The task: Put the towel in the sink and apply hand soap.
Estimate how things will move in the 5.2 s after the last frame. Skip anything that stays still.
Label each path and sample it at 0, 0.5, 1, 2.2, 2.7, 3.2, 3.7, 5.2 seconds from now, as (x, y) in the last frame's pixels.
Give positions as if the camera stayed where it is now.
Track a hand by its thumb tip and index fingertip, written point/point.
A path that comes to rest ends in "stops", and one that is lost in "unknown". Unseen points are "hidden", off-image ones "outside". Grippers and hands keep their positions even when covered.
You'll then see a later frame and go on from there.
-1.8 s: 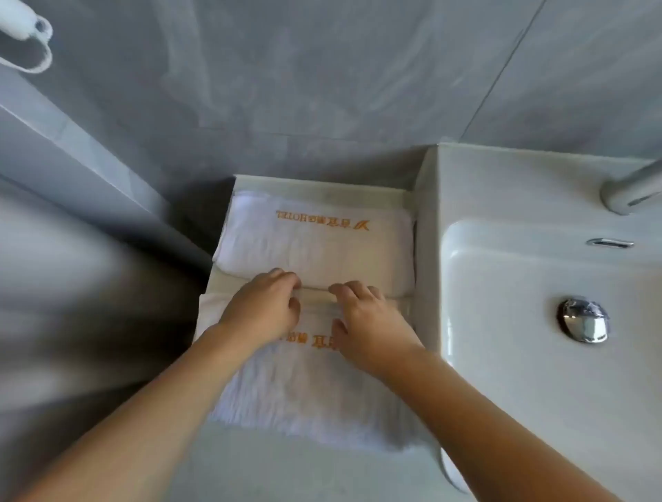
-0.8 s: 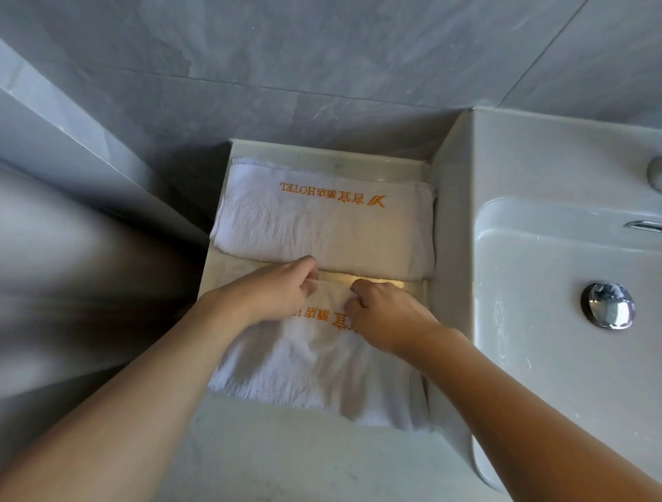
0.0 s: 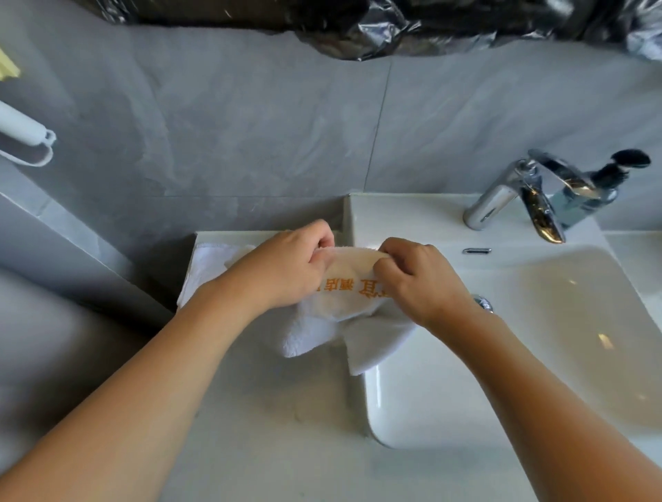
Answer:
white hotel towel with orange lettering: (344, 303) (501, 340) (515, 332) (522, 327) stops
blue soap bottle with black pump: (581, 199) (581, 199) (581, 199) (591, 237) (532, 374) (508, 374) (509, 369) (582, 200)
left hand: (334, 247)/(327, 259) (517, 275)/(485, 294) (493, 295)/(473, 296) (647, 175)/(622, 213) (567, 302)/(561, 335) (547, 317)/(537, 359) (528, 308)/(533, 352) (654, 140)/(618, 188)
right hand: (382, 261)/(382, 275) (564, 289)/(574, 305) (563, 279)/(545, 264) (635, 204)/(605, 236) (582, 324)/(584, 368) (558, 331)/(541, 373) (547, 320)/(556, 358) (612, 225)/(594, 200)

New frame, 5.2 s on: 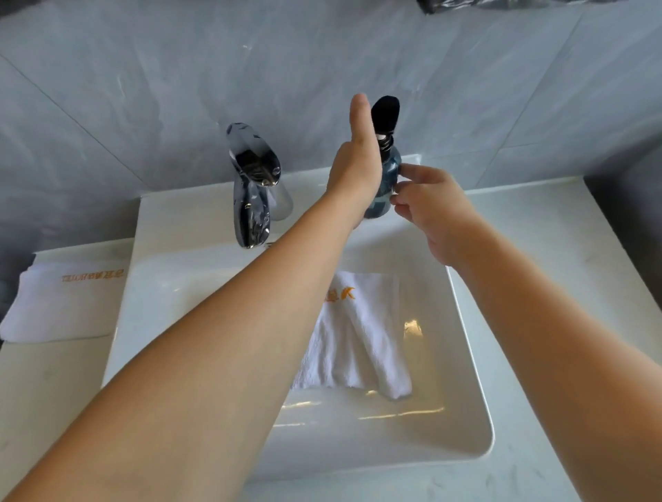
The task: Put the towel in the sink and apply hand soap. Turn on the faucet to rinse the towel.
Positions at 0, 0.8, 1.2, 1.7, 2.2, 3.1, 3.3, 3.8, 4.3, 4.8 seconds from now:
white hotel towel with orange lettering: (336, 333) (336, 333) (336, 333) (336, 333) (336, 333) (301, 341) (302, 341) (306, 342) (298, 343) (289, 358)
blue soap bottle with black pump: (385, 168) (384, 137) stops
chrome faucet lever handle: (254, 154) (254, 154) (249, 151) (246, 148) (238, 142) (245, 148) stops
left hand: (369, 87)/(396, 151) (289, 278)/(296, 292) (195, 208)/(208, 178) (212, 175)/(226, 138) (215, 168)/(228, 136) (264, 306)/(266, 288) (271, 302)/(269, 299) (274, 302)/(276, 287) (273, 283)/(268, 284) (266, 288)/(262, 287)
right hand: (401, 200)/(391, 168) (289, 147)/(293, 196) (266, 154)/(264, 194) (264, 149)/(265, 188) (258, 138)/(260, 173) (322, 298)/(321, 278) (318, 297)/(324, 278) (313, 297)/(319, 285) (305, 287)/(314, 281) (297, 338)/(302, 301)

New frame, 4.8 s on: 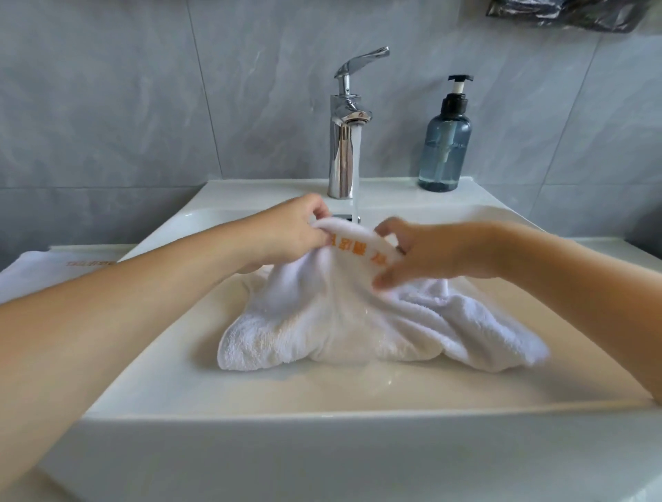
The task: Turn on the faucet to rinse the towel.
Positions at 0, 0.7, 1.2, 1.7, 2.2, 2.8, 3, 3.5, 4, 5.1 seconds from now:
white hotel towel with orange lettering: (357, 305) (370, 289) (360, 235) (372, 273) (367, 275) (361, 265) (354, 258) (359, 255) (377, 247) (360, 274)
left hand: (332, 233)/(328, 228) (340, 238)/(337, 240) (334, 187)/(324, 182) (348, 229)/(333, 248) (348, 225)/(329, 247) (328, 276)/(314, 248) (315, 206)/(322, 198) (328, 238)/(319, 201) (349, 233)/(343, 237) (332, 245)/(331, 257)
right hand: (367, 287)/(373, 251) (382, 275)/(398, 275) (375, 215)/(378, 206) (369, 246)/(386, 253) (364, 251)/(384, 257) (371, 236)/(380, 241) (345, 265)/(355, 261) (367, 244)/(367, 236) (377, 206)/(380, 188) (372, 254)/(377, 254)

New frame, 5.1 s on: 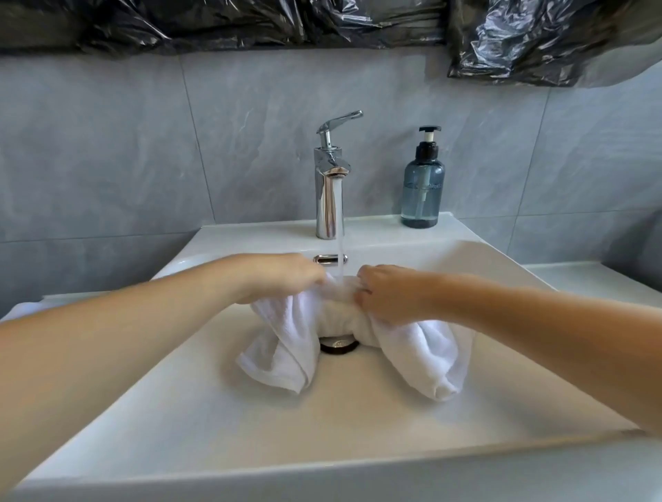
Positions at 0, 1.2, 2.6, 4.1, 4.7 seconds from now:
white hotel towel with orange lettering: (346, 316) (344, 335) (328, 333) (346, 336) (343, 322)
left hand: (321, 286)/(321, 297) (318, 290)/(306, 301) (296, 277)/(320, 260) (333, 306)/(328, 316) (317, 309)/(292, 317)
right hand: (360, 293)/(365, 292) (339, 308)/(342, 317) (345, 320)/(351, 297) (357, 307)/(364, 316) (378, 287)/(369, 291)

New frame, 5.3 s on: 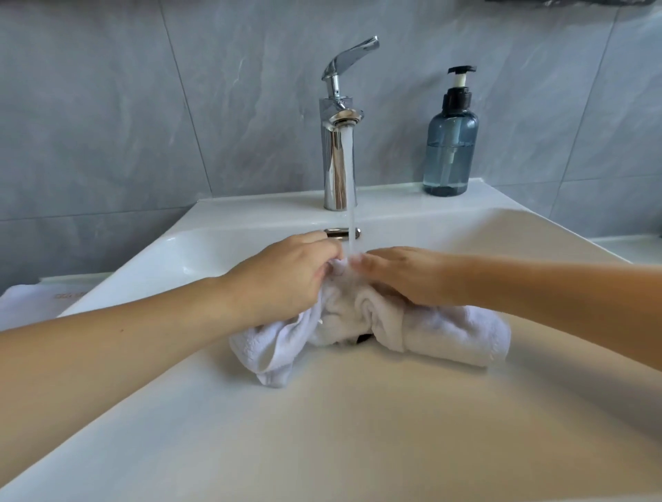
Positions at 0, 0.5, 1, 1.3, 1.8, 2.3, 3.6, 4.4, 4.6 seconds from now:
white hotel towel with orange lettering: (357, 311) (355, 318) (364, 329) (362, 322) (366, 328) (364, 316) (367, 330) (379, 322) (371, 328)
left hand: (322, 263)/(335, 269) (330, 277)/(315, 288) (338, 285)/(324, 301) (336, 270)/(322, 286) (342, 284)/(328, 306) (331, 269)/(317, 284) (331, 291)/(341, 303) (346, 288)/(337, 303) (335, 282)/(329, 299)
right hand: (351, 271)/(359, 292) (359, 290)/(366, 287) (375, 288)/(371, 288) (367, 277)/(385, 284) (379, 289)/(375, 291) (376, 273)/(381, 273) (379, 295)/(379, 295) (387, 279)/(397, 279) (376, 287)/(386, 285)

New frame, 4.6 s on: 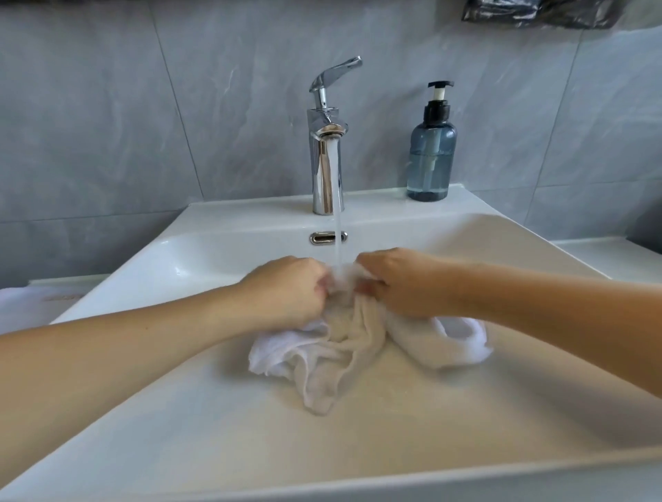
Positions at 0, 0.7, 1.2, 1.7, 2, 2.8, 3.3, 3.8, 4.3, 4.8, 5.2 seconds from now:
left hand: (323, 283)/(317, 299) (316, 321)/(300, 294) (317, 279)/(314, 296) (318, 271)/(301, 279) (324, 323)/(311, 294) (335, 257)/(329, 277) (335, 258)/(334, 283) (334, 264)/(326, 279) (326, 293)/(303, 290) (334, 282)/(331, 286) (332, 261)/(338, 278)
right hand: (361, 287)/(371, 285) (358, 278)/(347, 275) (354, 293)/(364, 302) (356, 276)/(370, 286) (378, 286)/(345, 263) (358, 277)/(371, 285) (353, 276)/(372, 282) (359, 265)/(374, 274) (356, 292)/(340, 271) (354, 273)/(362, 273) (346, 280)/(359, 280)

